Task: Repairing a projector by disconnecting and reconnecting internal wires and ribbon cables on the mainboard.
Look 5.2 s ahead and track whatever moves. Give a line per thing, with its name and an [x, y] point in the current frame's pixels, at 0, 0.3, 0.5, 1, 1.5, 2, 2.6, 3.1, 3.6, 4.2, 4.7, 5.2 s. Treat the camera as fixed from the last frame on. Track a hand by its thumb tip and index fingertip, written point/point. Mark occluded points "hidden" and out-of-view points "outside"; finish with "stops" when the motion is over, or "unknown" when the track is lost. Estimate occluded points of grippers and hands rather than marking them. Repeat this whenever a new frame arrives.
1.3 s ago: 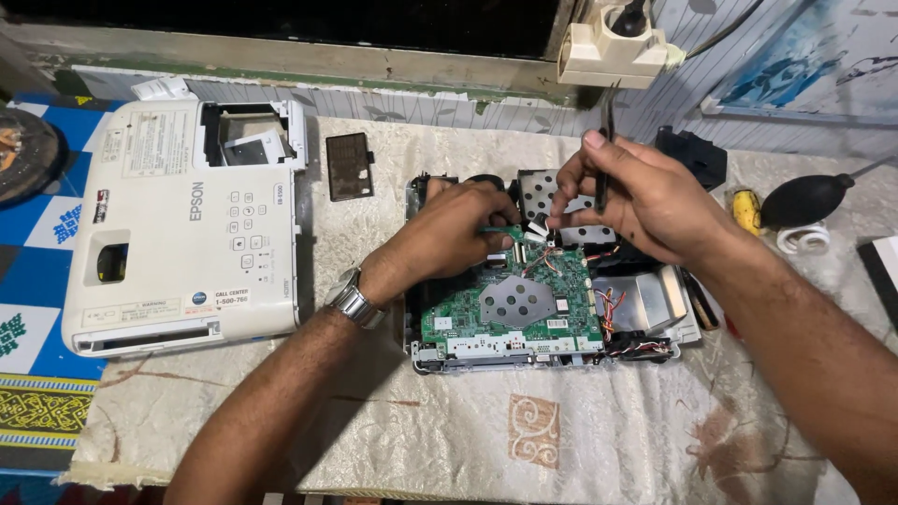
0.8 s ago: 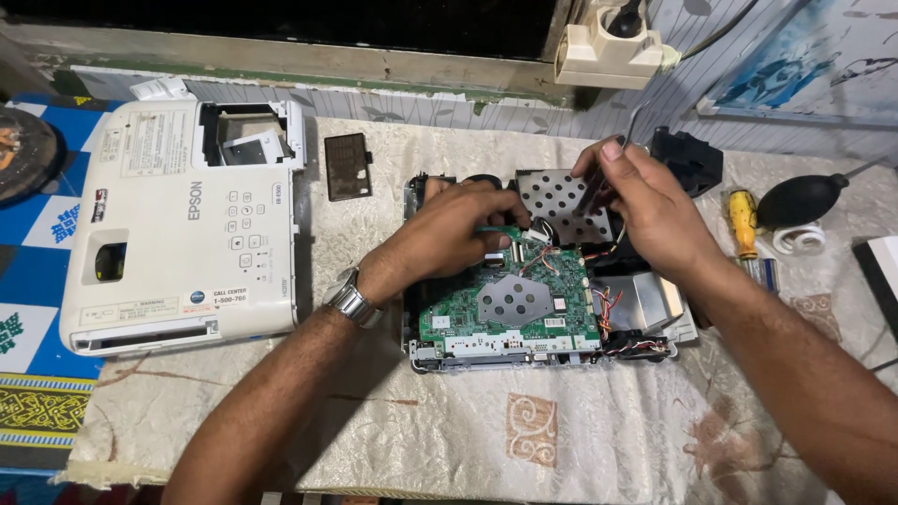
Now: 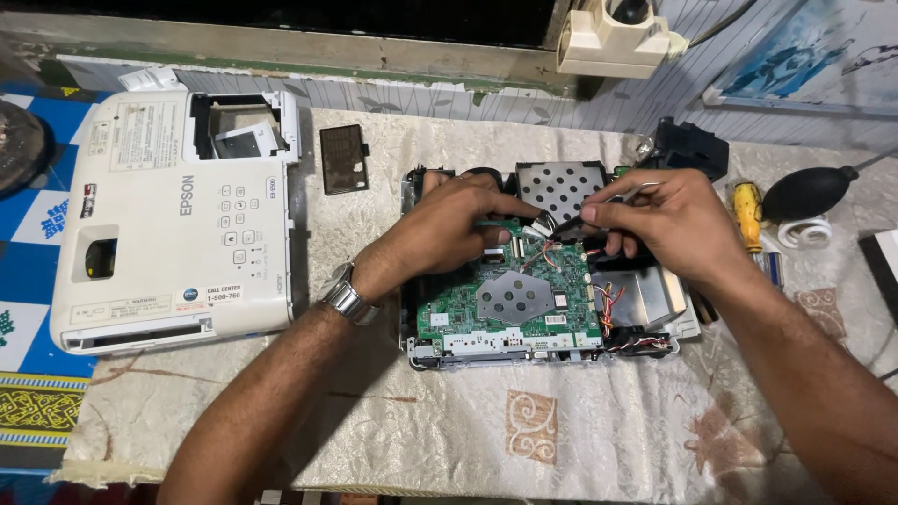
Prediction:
metal tweezers: [598, 212] [597, 220] [593, 221] [583, 227] [576, 230] [576, 232] [623, 189] [642, 174] [641, 174] [709, 169] [693, 224] [691, 242]
left hand: [504, 238]/[533, 218] [505, 238]/[535, 217] [505, 243]/[537, 215] [506, 243]/[529, 224] [507, 242]/[525, 225] [507, 243]/[525, 225] [507, 244]/[519, 227] [514, 256]/[521, 242] [522, 264]/[521, 244] [510, 261]/[530, 226] [505, 236]/[519, 216] [425, 267]/[424, 249]
right hand: [588, 216]/[592, 204] [580, 227]/[580, 221] [591, 224]/[578, 222] [582, 231]/[572, 231] [580, 237]/[572, 229] [583, 240]/[573, 234] [640, 190]/[620, 179] [642, 171]/[666, 149] [633, 174]/[645, 149] [707, 157]/[723, 157] [700, 227]/[706, 222] [672, 267]/[675, 250]

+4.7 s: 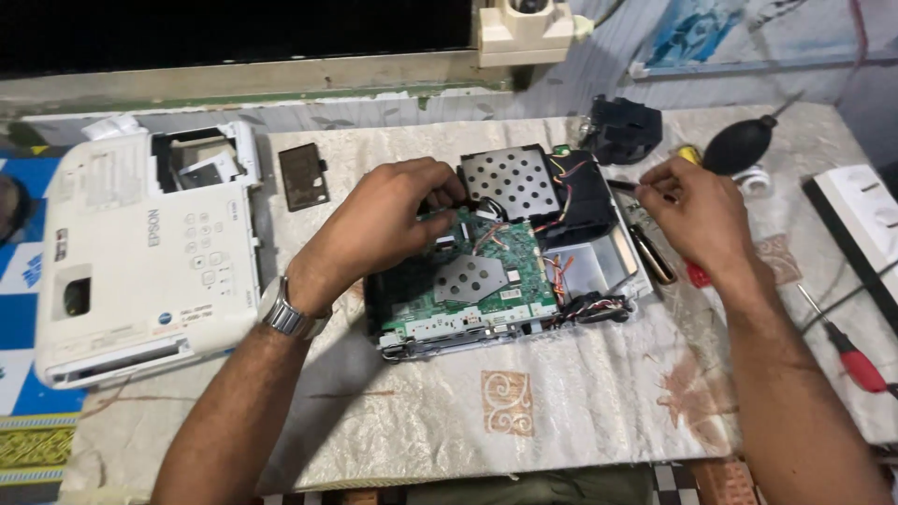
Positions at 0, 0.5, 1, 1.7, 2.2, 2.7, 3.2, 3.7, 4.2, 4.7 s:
metal tweezers: [634, 189] [632, 206] [630, 225] stops
left hand: [449, 221]/[459, 201] [368, 255]/[366, 240] [400, 339]/[380, 308] [414, 363]/[367, 321] [418, 356]/[371, 310] [404, 356]/[374, 309] [412, 362]/[377, 314] [381, 356]/[359, 313] [361, 352]/[372, 335] [368, 351]/[366, 323]
right hand: [640, 191]/[647, 186] [609, 228]/[611, 212] [552, 333]/[544, 308] [546, 338]/[543, 310] [548, 335]/[546, 314] [547, 333]/[543, 310] [544, 325]/[539, 310] [500, 382]/[490, 370] [456, 374]/[419, 352] [438, 367]/[413, 351]

